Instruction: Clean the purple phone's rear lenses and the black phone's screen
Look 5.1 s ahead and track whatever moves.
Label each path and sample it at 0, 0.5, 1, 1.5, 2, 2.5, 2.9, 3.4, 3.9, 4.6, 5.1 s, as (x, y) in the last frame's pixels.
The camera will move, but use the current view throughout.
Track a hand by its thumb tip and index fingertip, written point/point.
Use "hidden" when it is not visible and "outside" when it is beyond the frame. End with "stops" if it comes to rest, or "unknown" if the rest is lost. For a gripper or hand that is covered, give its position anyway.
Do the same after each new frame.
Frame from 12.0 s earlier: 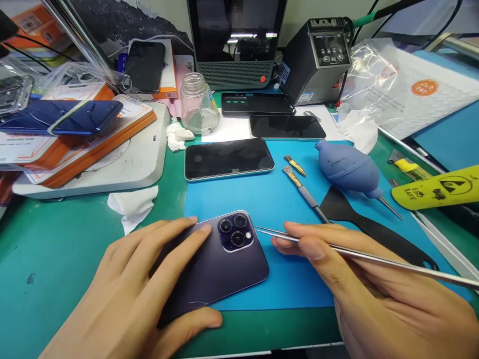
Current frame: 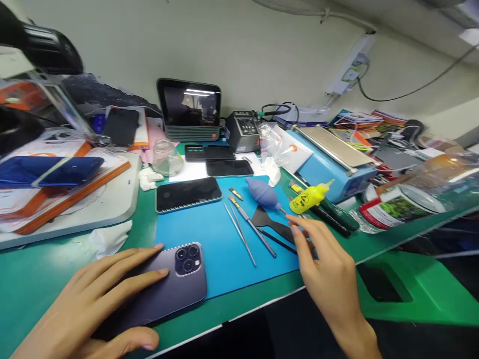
purple phone: (153, 289) (153, 289) (153, 289) (159, 288) (155, 290) (145, 279) (141, 280) (138, 281) stops
white cleaning cloth: (109, 239) (143, 241) (218, 249) (204, 253) (201, 248) (202, 247) (202, 248) (208, 261) (211, 259) (204, 265) (200, 263)
right hand: (295, 232)/(288, 220) (233, 273)/(224, 252) (225, 249)/(217, 241) (203, 247)/(196, 245) (204, 239)/(189, 239) (199, 238)/(186, 245) (193, 234)/(188, 245) (195, 245)/(196, 247) (223, 260)/(202, 246) (214, 273)/(190, 258) (203, 251)/(191, 239)

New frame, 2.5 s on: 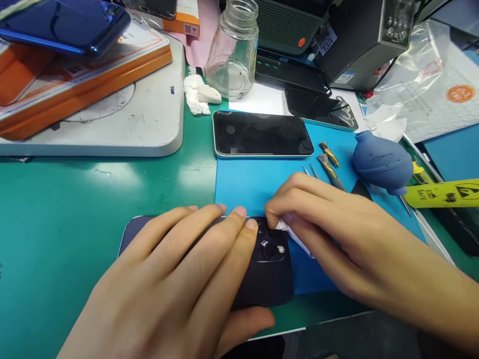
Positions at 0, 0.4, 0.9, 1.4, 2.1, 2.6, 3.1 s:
purple phone: (210, 261) (203, 261) (199, 261) (198, 259) (191, 260) (194, 259) (189, 260)
white cleaning cloth: (294, 236) (295, 238) (313, 265) (310, 259) (292, 260) (291, 260) (283, 269)
left hand: (269, 300)/(255, 233) (270, 299)/(250, 229) (268, 303)/(253, 229) (264, 309)/(251, 233) (261, 303)/(253, 229) (263, 306)/(253, 228) (259, 303)/(252, 233)
right hand: (291, 220)/(269, 226) (283, 212)/(271, 226) (297, 238)/(282, 231) (339, 271)/(308, 242) (312, 280)/(278, 249) (296, 242)/(286, 223) (275, 238)/(282, 238)

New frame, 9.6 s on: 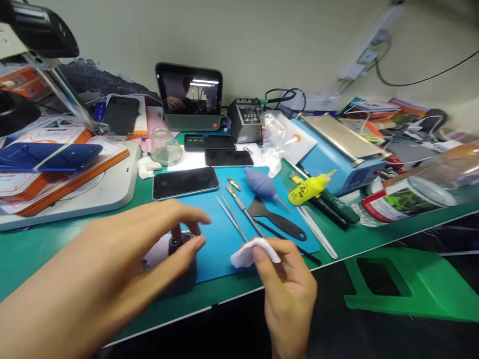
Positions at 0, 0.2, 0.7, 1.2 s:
white cleaning cloth: (253, 252) (255, 257) (256, 257) (234, 229)
yellow squeeze bottle: (310, 189) (310, 189) (319, 174) (119, 249)
left hand: (218, 234)/(222, 213) (282, 195)/(271, 178) (330, 179)/(316, 168) (135, 256)/(146, 221)
right hand: (257, 241)/(254, 243) (257, 245)/(250, 247) (259, 244)/(253, 242) (231, 221)/(233, 219)

